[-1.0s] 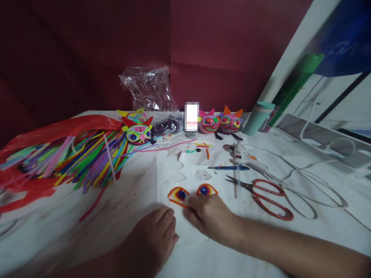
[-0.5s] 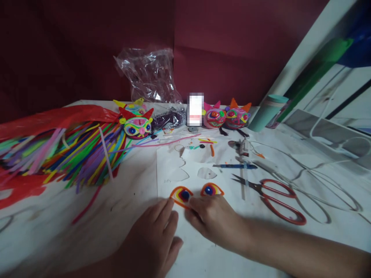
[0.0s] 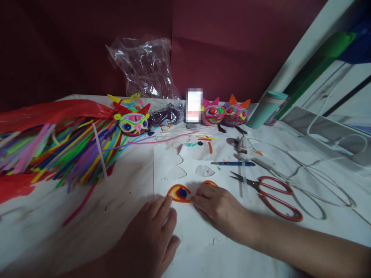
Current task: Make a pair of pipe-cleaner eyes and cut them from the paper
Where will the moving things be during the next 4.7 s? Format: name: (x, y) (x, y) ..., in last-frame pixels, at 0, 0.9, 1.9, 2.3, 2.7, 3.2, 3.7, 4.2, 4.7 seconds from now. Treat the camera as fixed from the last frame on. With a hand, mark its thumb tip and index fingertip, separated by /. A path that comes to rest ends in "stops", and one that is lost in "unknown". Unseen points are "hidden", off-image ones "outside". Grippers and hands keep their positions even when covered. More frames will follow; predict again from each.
long orange pipe cleaner: (185, 201) (229, 174) (228, 176) (226, 171) (229, 174) (289, 206) (180, 200) (180, 199) (178, 204)
left hand: (173, 231)/(177, 214) (175, 230)/(178, 214) (176, 249)/(175, 217) (175, 242)/(178, 215) (176, 244)/(177, 217) (178, 247)/(175, 218) (179, 250)/(174, 219) (178, 246)/(175, 217) (179, 251)/(182, 239)
right hand: (194, 203)/(193, 207) (194, 192)/(190, 195) (195, 191)/(190, 194) (192, 191)/(192, 195) (193, 191)/(191, 194) (186, 192)/(192, 191) (188, 193)/(193, 193) stops

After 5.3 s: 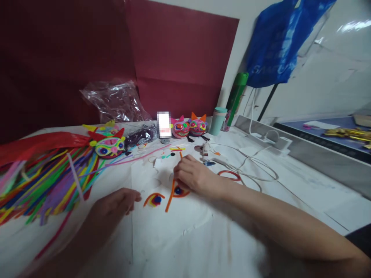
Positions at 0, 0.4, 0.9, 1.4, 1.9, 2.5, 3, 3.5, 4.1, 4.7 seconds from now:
long orange pipe cleaner: (173, 188) (209, 180) (153, 163) (154, 163) (166, 175) (170, 176) (203, 146) (196, 157) (201, 154) (201, 154)
short orange pipe cleaner piece: hidden hidden hidden hidden hidden hidden (145, 185) (156, 185) (171, 201) (170, 194)
red-handled scissors: (228, 175) (228, 175) (221, 181) (241, 176) (185, 200) (180, 204) (204, 156) (217, 166) (221, 163) (211, 163)
left hand: (138, 197)/(141, 201) (168, 194)/(167, 203) (150, 176)/(146, 181) (149, 176)/(148, 183) (158, 193)/(160, 200) (163, 201)/(164, 205) (142, 176)/(141, 178) (149, 179)/(147, 184) (163, 198)/(161, 205) (161, 188)/(158, 197)
right hand: (176, 180)/(177, 183) (169, 191)/(165, 192) (226, 176)/(222, 175) (242, 176)/(235, 173) (183, 214)/(182, 205) (175, 217)/(180, 212) (206, 158)/(199, 154) (214, 158)/(211, 159) (179, 204)/(180, 211) (218, 167)/(215, 161)

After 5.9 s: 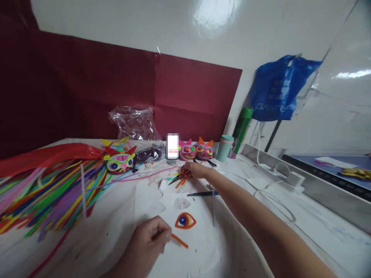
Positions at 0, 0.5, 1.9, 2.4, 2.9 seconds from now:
long orange pipe cleaner: (183, 181) hidden (193, 177) stops
short orange pipe cleaner piece: (179, 240) (178, 233) (171, 246) (173, 259) (176, 273)
white hot glue gun: hidden hidden hidden (215, 176) (237, 163)
left hand: (172, 232)/(168, 241) (168, 226)/(165, 234) (159, 244)/(158, 255) unknown

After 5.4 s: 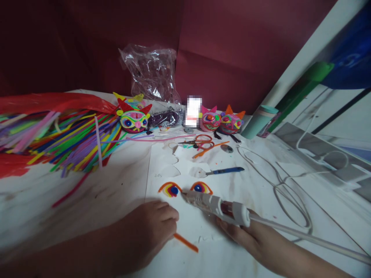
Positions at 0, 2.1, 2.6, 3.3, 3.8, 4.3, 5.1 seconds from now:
short orange pipe cleaner piece: (185, 242) (185, 252) stops
white hot glue gun: (216, 206) (198, 205) (193, 206) (192, 206) (195, 207) (200, 209) (207, 212)
left hand: (172, 228)/(169, 240) (169, 246)/(166, 253) (172, 247)/(165, 250) (172, 247)/(164, 250) (170, 251)/(165, 251) (170, 249)/(164, 254) (171, 244)/(164, 254)
right hand: (223, 223)/(212, 219) (201, 227)/(196, 230) (193, 221)/(184, 218) (193, 222)/(182, 214) (196, 224)/(195, 231) unknown

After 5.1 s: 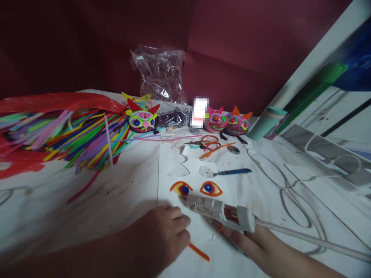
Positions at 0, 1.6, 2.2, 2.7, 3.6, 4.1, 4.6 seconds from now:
short orange pipe cleaner piece: (199, 252) (200, 251) (200, 251) (200, 251) (199, 251) (199, 251) (191, 232)
white hot glue gun: (218, 212) (226, 211) (222, 212) (218, 211) (227, 210) (238, 206) (252, 154)
left hand: (183, 241)/(177, 251) (185, 235)/(179, 250) (185, 237)/(179, 250) (185, 238)/(179, 249) (182, 235)/(177, 249) (181, 233)/(179, 249) unknown
right hand: (223, 230)/(211, 226) (231, 229)/(219, 223) (227, 229)/(214, 222) (221, 228)/(206, 213) (233, 228)/(218, 218) (242, 219)/(228, 230) (257, 164)/(253, 160)

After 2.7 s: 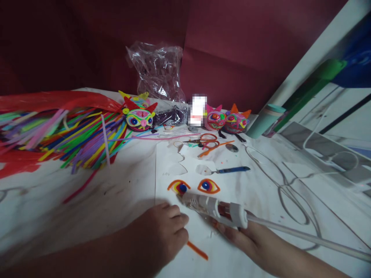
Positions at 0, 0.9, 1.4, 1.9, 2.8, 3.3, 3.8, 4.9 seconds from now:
short orange pipe cleaner piece: (197, 250) (197, 250) (196, 250) (189, 231) (178, 203) (173, 200) (174, 199) (176, 198)
white hot glue gun: (215, 209) (224, 209) (234, 204) (248, 153) (242, 157) stops
right hand: (219, 227)/(204, 212) (231, 226)/(216, 216) (239, 217)/(226, 228) (255, 162)/(252, 158) (192, 207)/(195, 216) (182, 204)/(188, 213) (185, 205)/(188, 212) (186, 203)/(186, 209)

